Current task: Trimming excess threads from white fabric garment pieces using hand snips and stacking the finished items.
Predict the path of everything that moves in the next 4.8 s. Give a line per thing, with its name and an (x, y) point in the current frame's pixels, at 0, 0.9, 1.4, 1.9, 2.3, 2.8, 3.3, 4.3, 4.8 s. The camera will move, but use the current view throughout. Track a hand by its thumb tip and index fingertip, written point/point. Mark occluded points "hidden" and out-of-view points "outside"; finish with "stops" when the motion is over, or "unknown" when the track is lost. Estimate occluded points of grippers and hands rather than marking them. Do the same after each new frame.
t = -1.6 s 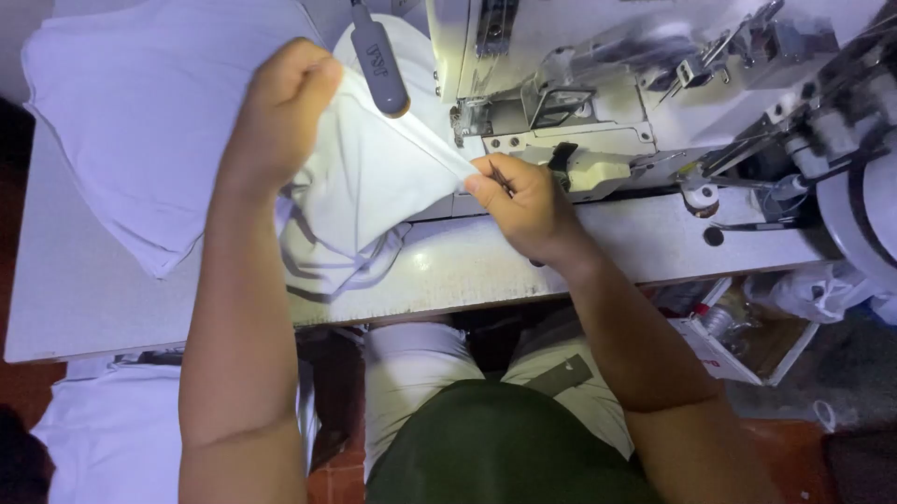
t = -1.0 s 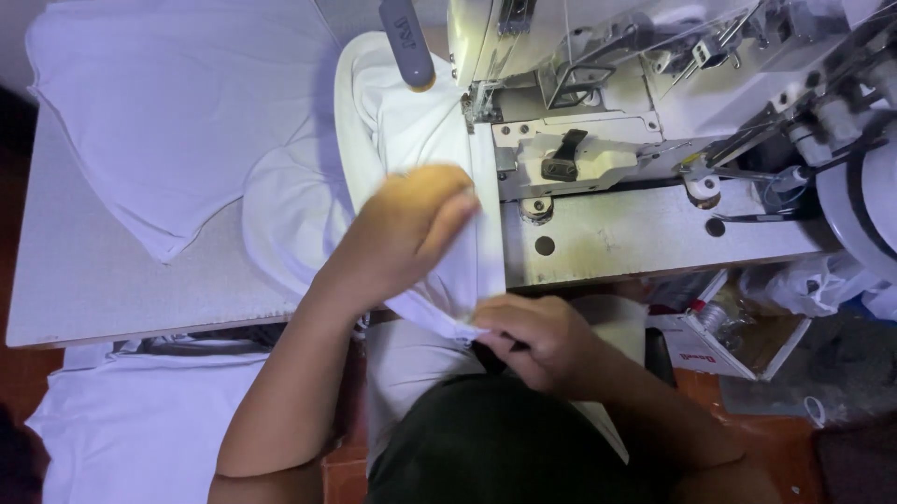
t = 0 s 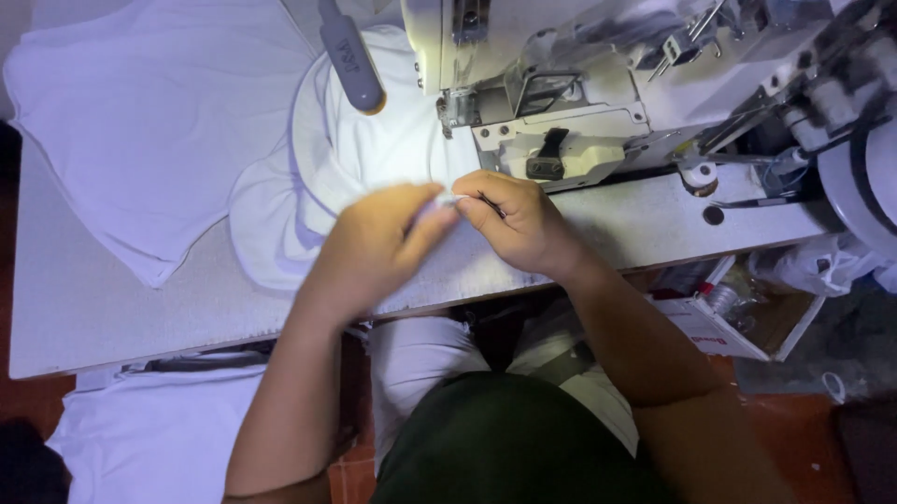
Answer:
white fabric garment: (357, 157) (353, 183) (351, 179) (355, 166) (352, 169) (349, 170) (352, 167) (353, 175) (348, 177)
black thread snips: (491, 206) (489, 228) (481, 216) (468, 210) (488, 213) (482, 216) (475, 220) (498, 200) (478, 218)
left hand: (450, 208)/(448, 193) (448, 231)/(437, 180) (435, 212)/(442, 203) (455, 225)/(460, 225) (427, 220)/(436, 214) (447, 211)/(453, 206) (452, 227)/(459, 233) (435, 229)/(444, 241) (462, 246)/(462, 250)
right hand: (465, 196)/(452, 202) (465, 213)/(462, 225) (487, 226)/(478, 213) (462, 219)/(467, 198) (467, 215)/(471, 199) (480, 218)/(468, 210) (470, 228)/(475, 208) (474, 199)/(474, 212) (477, 225)/(483, 212)

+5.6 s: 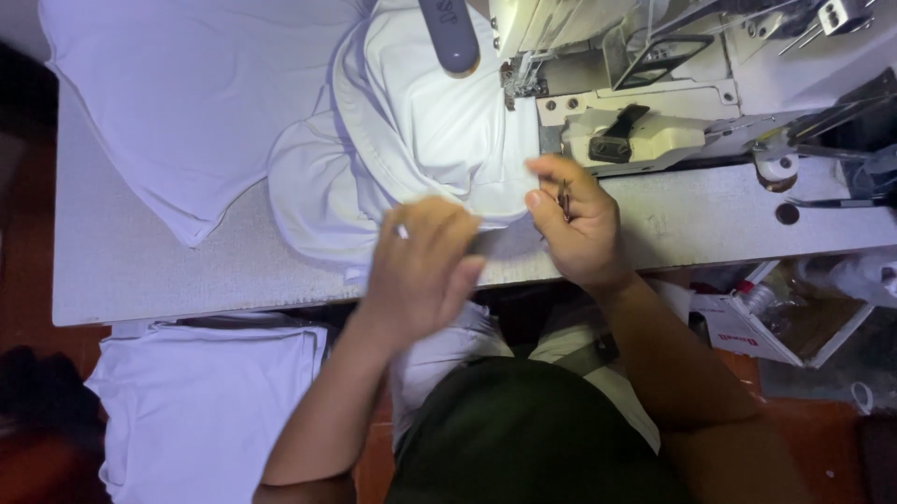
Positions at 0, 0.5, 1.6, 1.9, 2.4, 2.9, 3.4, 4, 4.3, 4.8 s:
white fabric garment: (399, 147) (403, 158) (438, 189) (418, 192) (412, 188) (418, 130) (401, 187) (422, 209) (419, 207) (435, 192)
black thread snips: (563, 200) (552, 181) (555, 145) (529, 148) (566, 118) (541, 146) (568, 281) (558, 353) (559, 353) (555, 273)
left hand: (479, 269)/(475, 229) (397, 209)/(415, 207) (429, 179)/(434, 199) (398, 143)/(399, 176) (374, 145)/(373, 172) (455, 245)/(446, 258) (520, 311)/(497, 332) (501, 168)/(485, 168) (495, 162)/(477, 154) (482, 69)/(462, 71)
right hand: (531, 197)/(528, 170) (517, 178)/(507, 153) (555, 125)/(549, 126) (520, 124)/(528, 133) (572, 100)/(564, 116) (525, 128)/(514, 94) (526, 278)/(515, 273) (540, 332)/(521, 325) (534, 329)/(519, 321) (545, 255)/(522, 245)

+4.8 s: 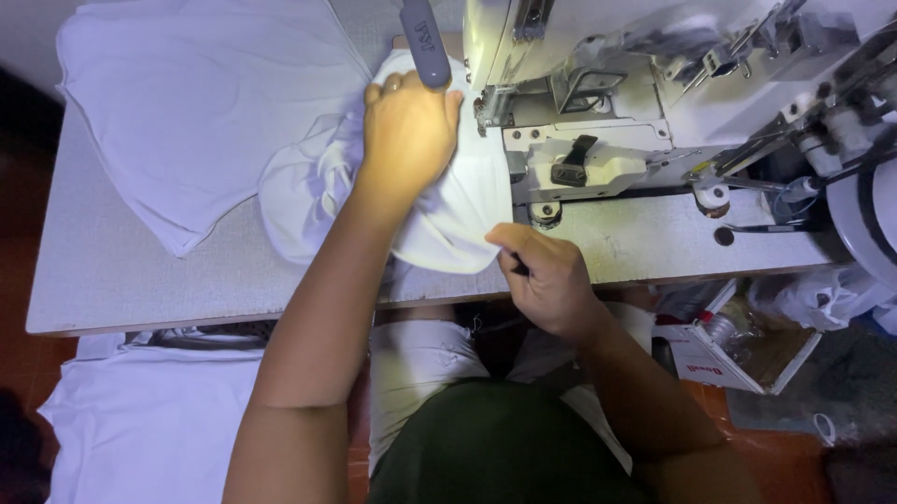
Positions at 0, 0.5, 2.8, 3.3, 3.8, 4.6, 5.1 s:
white fabric garment: (413, 196) (425, 167) (368, 154) (373, 157) (410, 174) (367, 168) (362, 164)
black thread snips: (519, 265) (521, 221) hidden hidden hidden (498, 186) (490, 186)
left hand: (457, 96)/(439, 97) (430, 35)/(432, 13) (510, 147)/(461, 113) (450, 112)/(449, 107) (396, 140)/(394, 136) (458, 207)/(460, 211) (455, 211)/(459, 213)
right hand: (510, 250)/(489, 239) (520, 209)/(501, 194) unknown

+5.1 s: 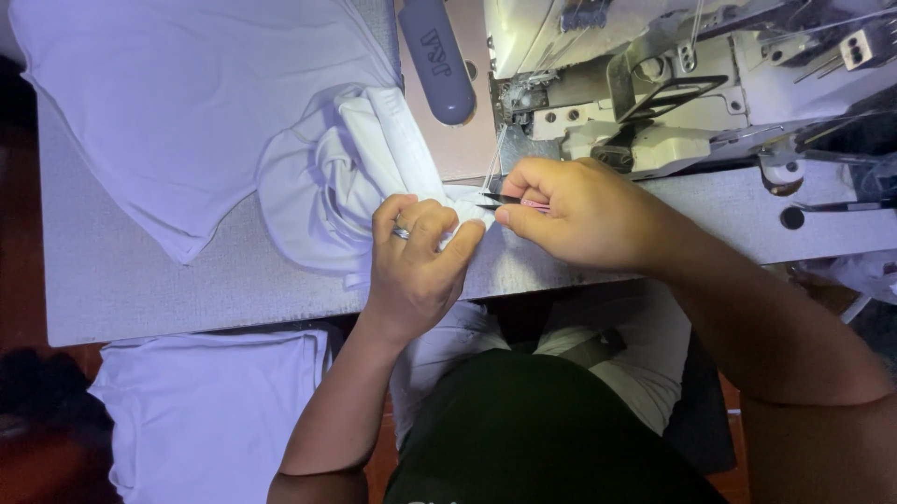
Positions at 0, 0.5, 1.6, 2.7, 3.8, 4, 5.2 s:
white fabric garment: (357, 182) (357, 184) (477, 350) outside hidden hidden hidden
white fabric garment: (182, 98) (182, 98) (182, 98) (182, 98) (182, 98) (218, 134) (293, 415)
black thread snips: (513, 202) (529, 202) (601, 215) hidden hidden hidden (581, 270)
left hand: (472, 231)/(476, 233) (469, 236)/(473, 240) outside/(428, 487) outside (338, 190)/(328, 162) (334, 139)/(339, 144) (392, 485)/(410, 464)
right hand: (511, 214)/(519, 214) (525, 219)/(527, 215) (584, 223)/(592, 215) (97, 399)/(113, 411) (488, 285)/(482, 289) (502, 313)/(496, 304) (557, 265)/(540, 254)

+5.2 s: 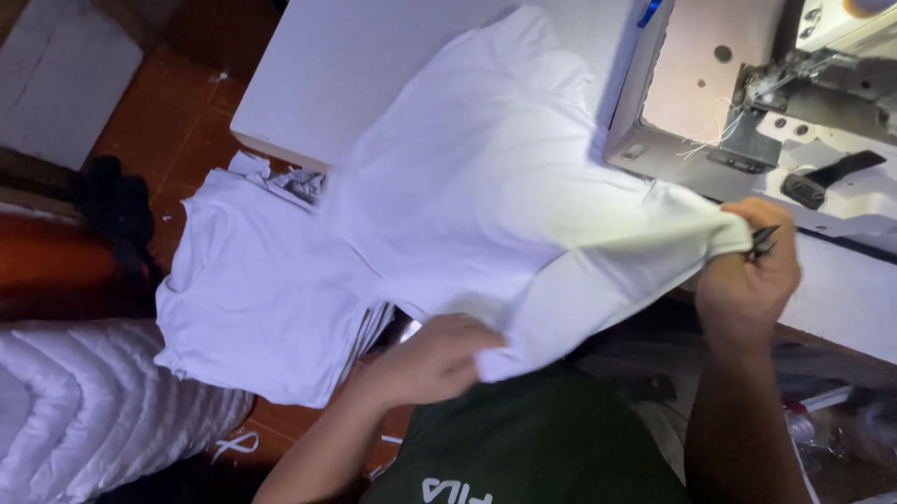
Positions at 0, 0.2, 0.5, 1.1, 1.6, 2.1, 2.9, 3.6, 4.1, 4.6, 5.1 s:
white fabric garment: (512, 210) (622, 272) (790, 362) (721, 198) (713, 202) (649, 185) (759, 163) (693, 172) (664, 203) (595, 236) (604, 324)
black thread snips: (760, 242) (838, 250) outside (806, 306) (807, 312) (790, 268) (784, 274) (756, 288) (746, 297) (676, 400) (672, 416)
left hand: (482, 358)/(508, 347) (609, 431)/(638, 402) (650, 359)/(615, 328) (770, 134)/(741, 106) (702, 31)/outside outside/(896, 387) (760, 209)/(753, 201) (704, 250)/(708, 253) (631, 283)/(633, 291) (585, 386)/(585, 385) (564, 375)/(552, 394)
right hand: (731, 233)/(726, 213) (768, 227)/(782, 208) (845, 400)/(819, 365) (762, 312)/(752, 306) (758, 308)/(751, 301) (754, 290)/(743, 259) (736, 269)/(738, 287) (712, 288)/(722, 287) (708, 299)/(698, 301) (649, 399)/(655, 413) (652, 405)/(636, 400)

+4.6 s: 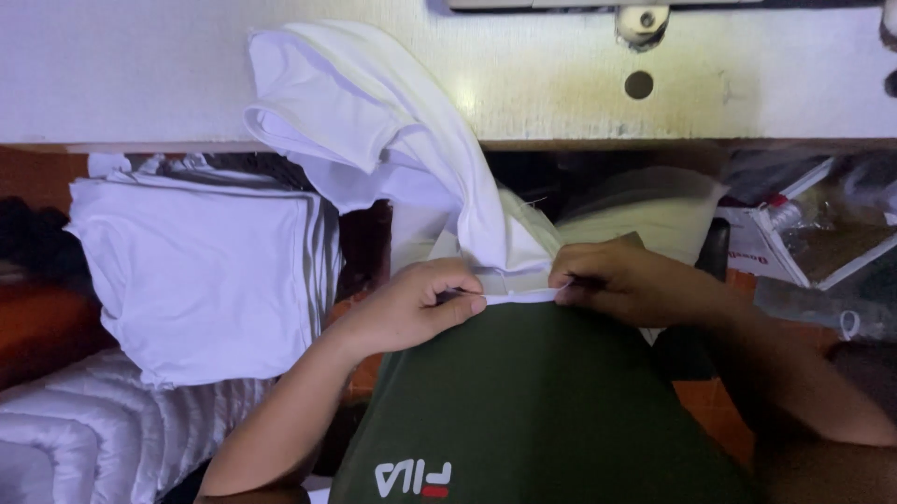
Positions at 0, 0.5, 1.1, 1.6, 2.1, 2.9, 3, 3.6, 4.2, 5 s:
white fabric garment: (399, 140) (465, 238) (479, 243) (469, 201) (489, 1) outside (483, 1) outside (479, 22) (476, 56)
black thread snips: (586, 283) (588, 299) (591, 316) (615, 181) outside outside outside (633, 3) (557, 153) (556, 176)
left hand: (481, 304)/(485, 300) (467, 294)/(462, 317) (449, 328)/(481, 315) (400, 129)/(412, 138) outside outside outside outside (499, 202)/(500, 190) (517, 211)/(514, 188)
right hand: (557, 292)/(567, 303) (568, 293)/(553, 291) (594, 330)/(558, 317) (539, 219)/(540, 233) outside/(623, 26) outside/(616, 6) outside/(610, 1) (574, 12)/(595, 20) (516, 159)/(515, 157) (525, 180)/(518, 189)

